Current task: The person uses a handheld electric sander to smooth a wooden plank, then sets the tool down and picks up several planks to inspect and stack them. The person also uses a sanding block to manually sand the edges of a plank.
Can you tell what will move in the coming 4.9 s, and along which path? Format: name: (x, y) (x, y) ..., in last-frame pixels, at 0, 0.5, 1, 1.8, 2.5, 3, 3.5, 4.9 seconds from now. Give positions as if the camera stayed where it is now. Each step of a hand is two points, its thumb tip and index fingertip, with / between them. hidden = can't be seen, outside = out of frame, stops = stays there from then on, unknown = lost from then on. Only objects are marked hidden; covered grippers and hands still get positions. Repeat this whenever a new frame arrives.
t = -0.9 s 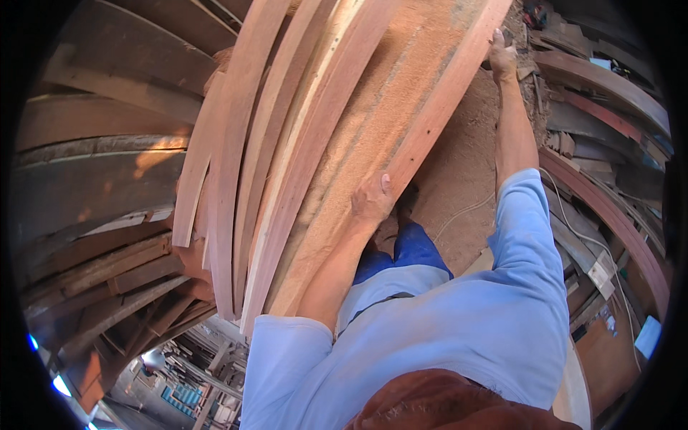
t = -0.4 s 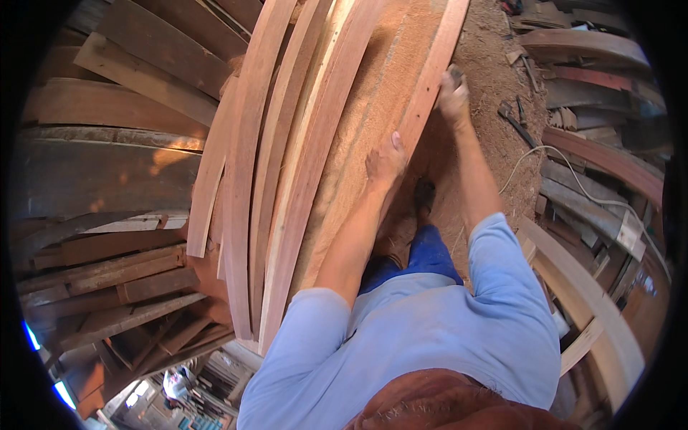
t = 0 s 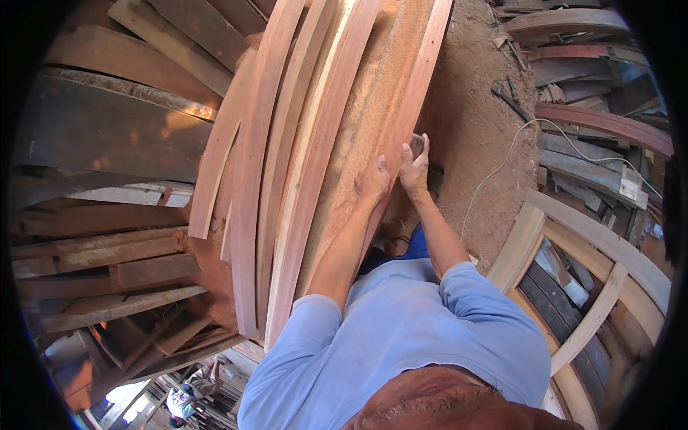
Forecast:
dark sanding block: (416, 146) (422, 135) (450, 54) (446, 56) (402, 186) (405, 182) (447, 64) (406, 182)
left hand: (383, 157)/(380, 159) (382, 162)/(378, 169) (381, 169)/(377, 176) (378, 172)/(375, 178) (366, 215)/(362, 215) (364, 214)/(362, 217) (364, 220)/(362, 223) (345, 269)/(343, 268)
right hand: (405, 143)/(425, 132) (410, 132)/(430, 123) (438, 54)/(441, 49) (433, 54)/(445, 51) (392, 187)/(412, 172) (393, 180)/(411, 166) (433, 59)/(443, 58) (393, 187)/(403, 177)

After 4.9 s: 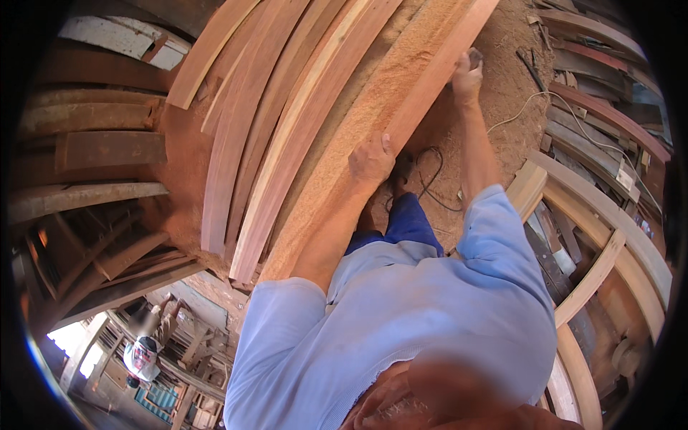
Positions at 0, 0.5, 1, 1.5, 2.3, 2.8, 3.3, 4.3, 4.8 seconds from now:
dark sanding block: (473, 59) (491, 32) (447, 89) (442, 112) (460, 73) (457, 75) (450, 80) (361, 215) (354, 227)
left hand: (387, 139)/(378, 143) (380, 143)/(372, 146) (380, 140)/(371, 142) (346, 199)/(341, 199) (330, 207)/(327, 202) (282, 274)/(286, 277) (292, 252)/(294, 253) (317, 233)/(316, 235) (316, 233)/(321, 224)
right hand: (461, 58)/(466, 57) (476, 26)/(483, 27) (434, 88)/(454, 83) (423, 115)/(438, 106) (448, 69)/(463, 68) (445, 70)/(465, 70) (438, 76)/(454, 73) (350, 214)/(378, 196) (344, 225)/(371, 208)

